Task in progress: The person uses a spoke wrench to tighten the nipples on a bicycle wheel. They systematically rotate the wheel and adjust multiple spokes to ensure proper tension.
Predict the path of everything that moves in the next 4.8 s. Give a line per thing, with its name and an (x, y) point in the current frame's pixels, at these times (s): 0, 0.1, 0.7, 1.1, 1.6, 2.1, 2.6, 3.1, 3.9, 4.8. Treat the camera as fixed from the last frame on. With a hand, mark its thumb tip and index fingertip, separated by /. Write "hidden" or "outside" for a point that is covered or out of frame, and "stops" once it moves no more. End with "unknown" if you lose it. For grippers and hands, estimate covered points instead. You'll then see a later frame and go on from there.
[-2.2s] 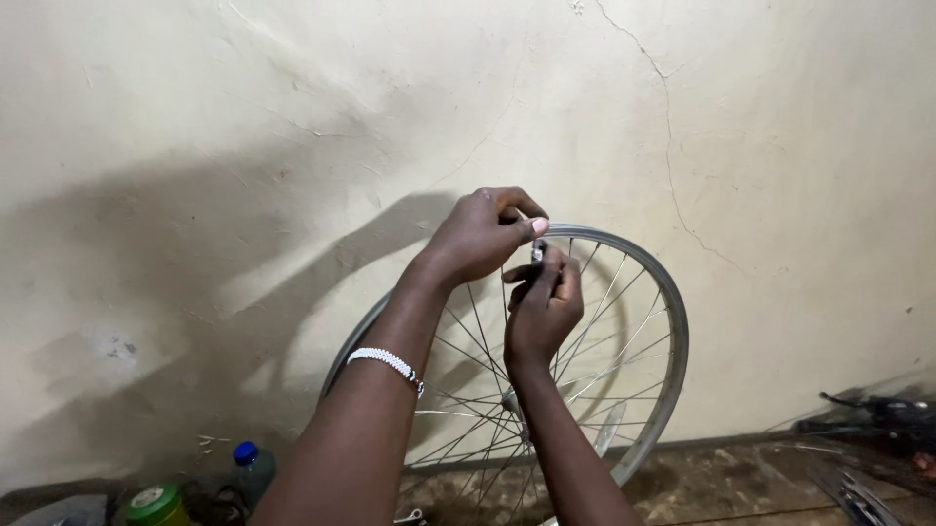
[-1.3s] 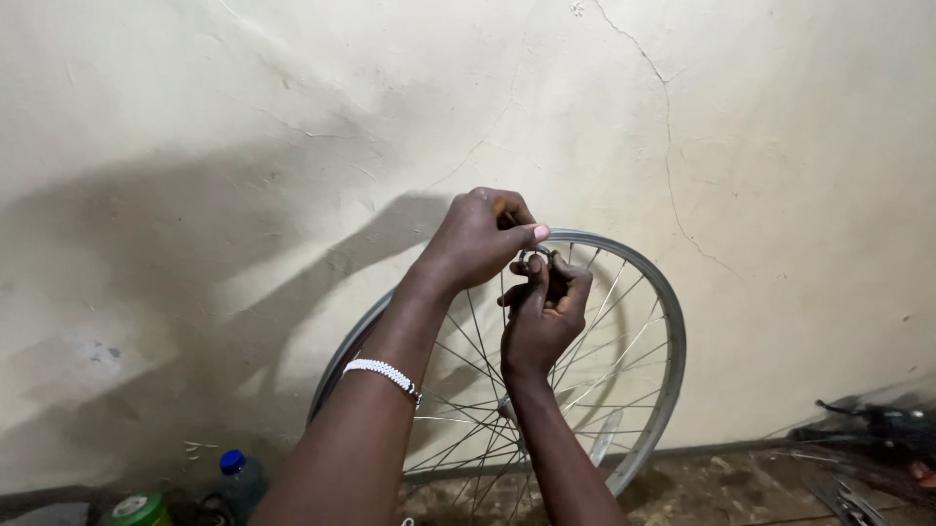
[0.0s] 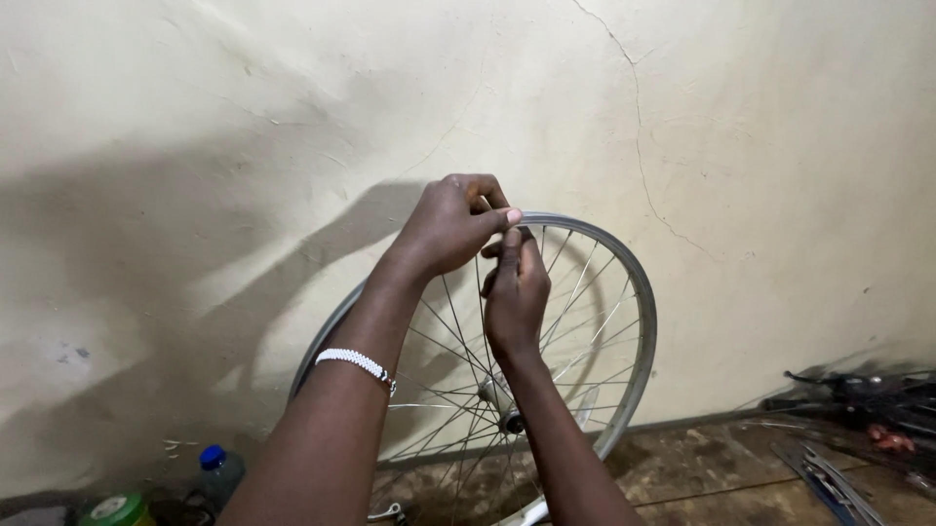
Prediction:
silver spoked bicycle wheel: (493, 394) (490, 394) (500, 393) (498, 391) (500, 392) (506, 395) (508, 396) (507, 396) (499, 400) (514, 396)
round metal spoke wrench: (509, 238) (507, 238) (512, 243) (514, 245) (522, 252) (566, 262) (552, 255) (548, 248) stops
right hand: (514, 235)/(495, 235) (507, 234)/(487, 245) (497, 247)/(514, 239) (533, 241)/(535, 239) (521, 255)/(514, 253) (552, 258)/(572, 258) (554, 260)/(556, 260) (536, 248)/(560, 247) (524, 244)/(561, 239) (524, 251)/(557, 256)

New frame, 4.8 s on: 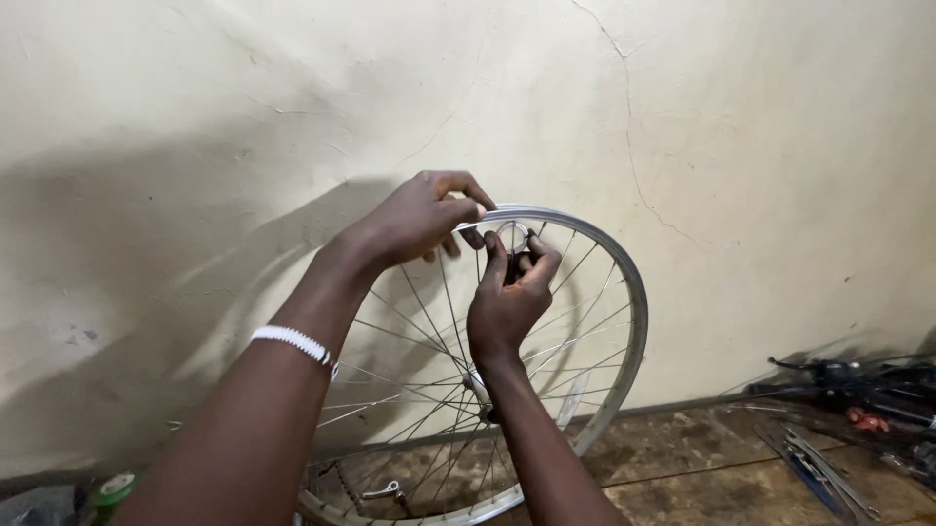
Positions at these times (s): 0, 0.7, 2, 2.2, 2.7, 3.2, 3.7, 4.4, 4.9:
silver spoked bicycle wheel: (478, 383) (467, 396) (453, 394) (455, 392) (454, 389) (451, 388) (454, 389) (449, 392) (445, 389)
round metal spoke wrench: (512, 238) (500, 251) (477, 241) (483, 240) (482, 244) (480, 242) stops
left hand: (478, 215)/(485, 214) (518, 217)/(515, 206) (494, 210)/(491, 207) (491, 208)/(477, 219) (489, 230)/(479, 210) (500, 230)/(475, 214) (493, 212)/(478, 221) (486, 212)/(486, 203) (487, 208)/(491, 198)
right hand: (491, 238)/(525, 244) (464, 249)/(510, 251) (492, 230)/(467, 260) (455, 239)/(491, 241) (496, 239)/(500, 241) (488, 246)/(471, 259) (452, 243)/(490, 244) (501, 239)/(494, 237) (501, 236)/(473, 250)

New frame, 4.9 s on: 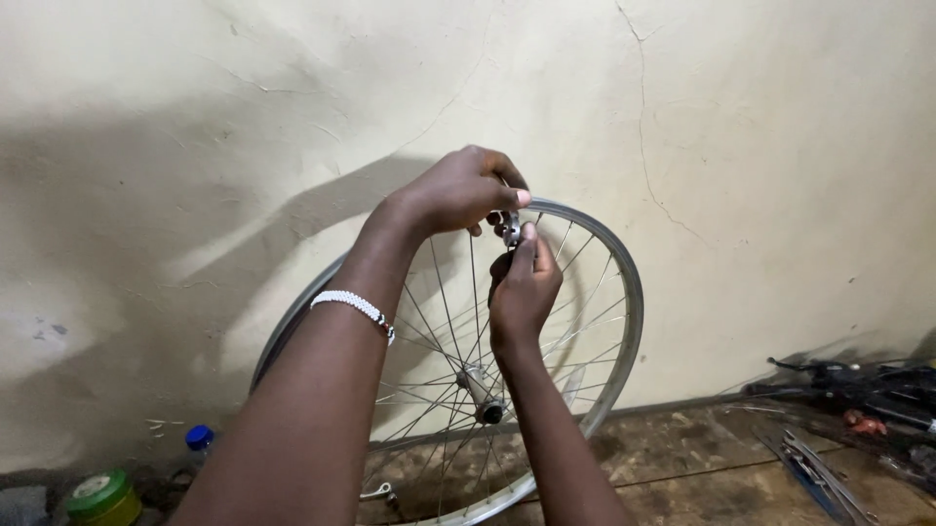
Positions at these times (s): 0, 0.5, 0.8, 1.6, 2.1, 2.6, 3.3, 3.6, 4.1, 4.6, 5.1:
right hand: (531, 231)/(502, 243) (516, 231)/(507, 250) (520, 228)/(532, 226) (513, 223)/(533, 227) (532, 222)/(536, 227) (538, 218)/(498, 236) (524, 225)/(528, 223) (523, 223)/(522, 234) (527, 223)/(525, 239) (513, 240)/(505, 241) (488, 233)/(524, 222)

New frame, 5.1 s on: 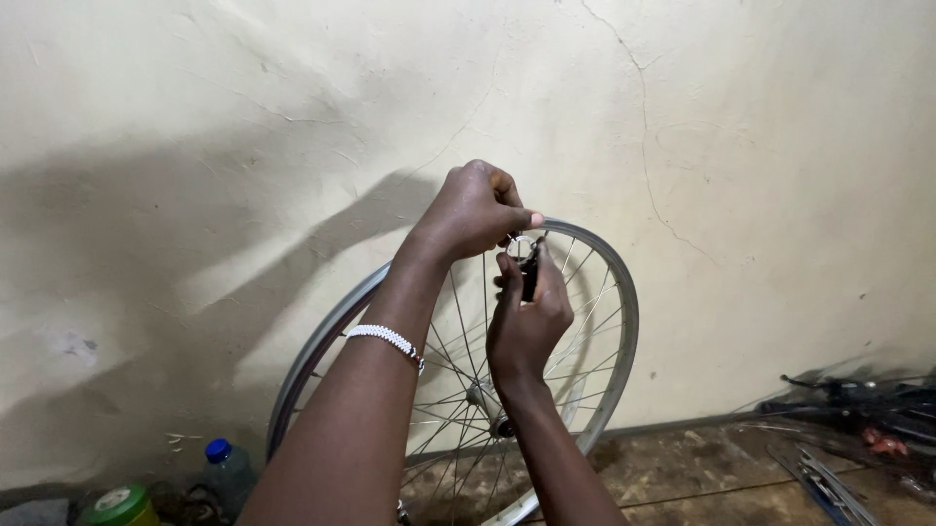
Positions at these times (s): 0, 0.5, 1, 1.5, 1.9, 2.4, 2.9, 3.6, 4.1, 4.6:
round metal spoke wrench: (522, 250) (523, 245) (544, 260) (537, 253) (543, 252) (536, 249) (543, 246) stops
left hand: (523, 221)/(517, 223) (525, 222)/(520, 222) (526, 221)/(528, 210) (528, 222)/(528, 224) (526, 221)/(525, 222) (529, 219)/(528, 224) (533, 219)/(529, 225) (528, 217)/(529, 218) stops
right hand: (501, 254)/(535, 242) (527, 237)/(518, 240) (553, 250)/(556, 254) (559, 247)/(557, 250) (549, 251)/(524, 259) (543, 261)/(534, 252) (556, 249)/(554, 242) (541, 242)/(543, 254) (569, 250)/(552, 250) (528, 253)/(555, 251)

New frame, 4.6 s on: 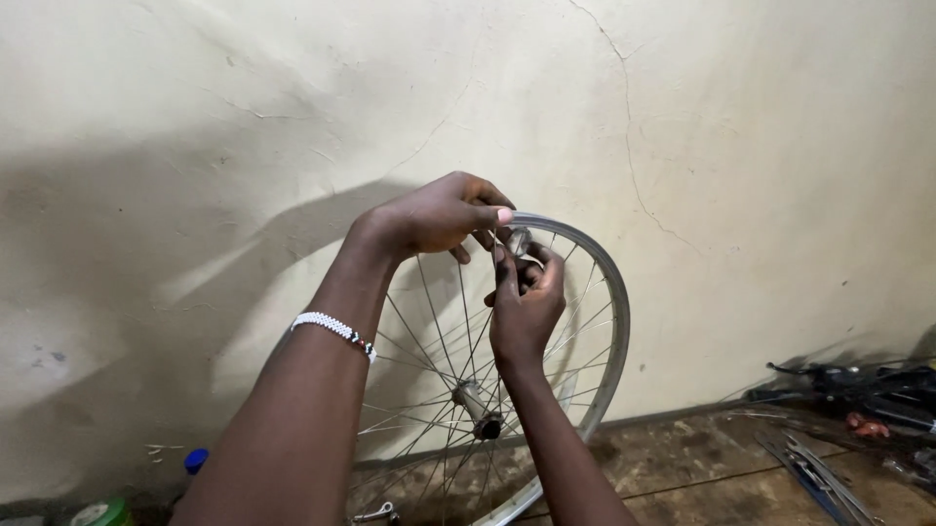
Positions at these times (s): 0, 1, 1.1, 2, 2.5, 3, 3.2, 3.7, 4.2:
silver spoked bicycle wheel: (467, 397) (470, 399) (473, 398) (473, 397) (477, 393) (480, 392) stops
right hand: (499, 250)/(528, 247) (503, 244)/(506, 252) (505, 244)/(510, 252) (505, 241)/(507, 258) (534, 245)/(537, 240) (508, 242)/(505, 259) (507, 241)/(505, 251) (507, 237)/(518, 242) (544, 237)/(530, 241)

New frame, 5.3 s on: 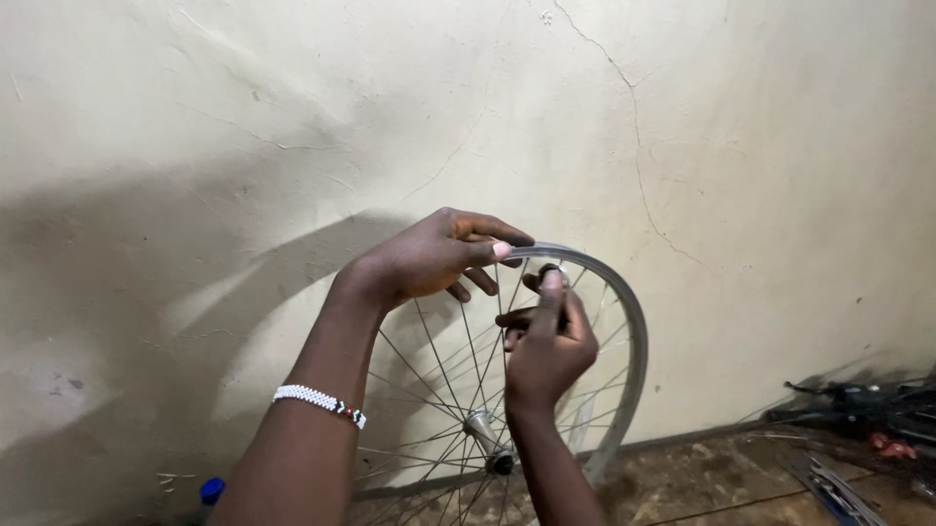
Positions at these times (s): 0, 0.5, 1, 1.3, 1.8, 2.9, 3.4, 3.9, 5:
round metal spoke wrench: (554, 278) (596, 289) (553, 274) (545, 277) (549, 276) (539, 279) (541, 272) (550, 276) (537, 272)
left hand: (500, 251)/(524, 242) (497, 251)/(513, 246) (491, 249)/(508, 247) (491, 250)/(506, 247) (490, 251)/(505, 248) (490, 253)/(505, 248) (488, 252)/(506, 247) (492, 254)/(509, 249) (493, 252)/(499, 250)
right hand: (556, 282)/(537, 284) (613, 292)/(594, 289) (546, 278)/(547, 278) (551, 277)/(542, 271) (524, 273)/(559, 273) (557, 274)/(541, 270) (558, 267)/(550, 274) (573, 268)/(533, 288) (559, 268)/(523, 258)

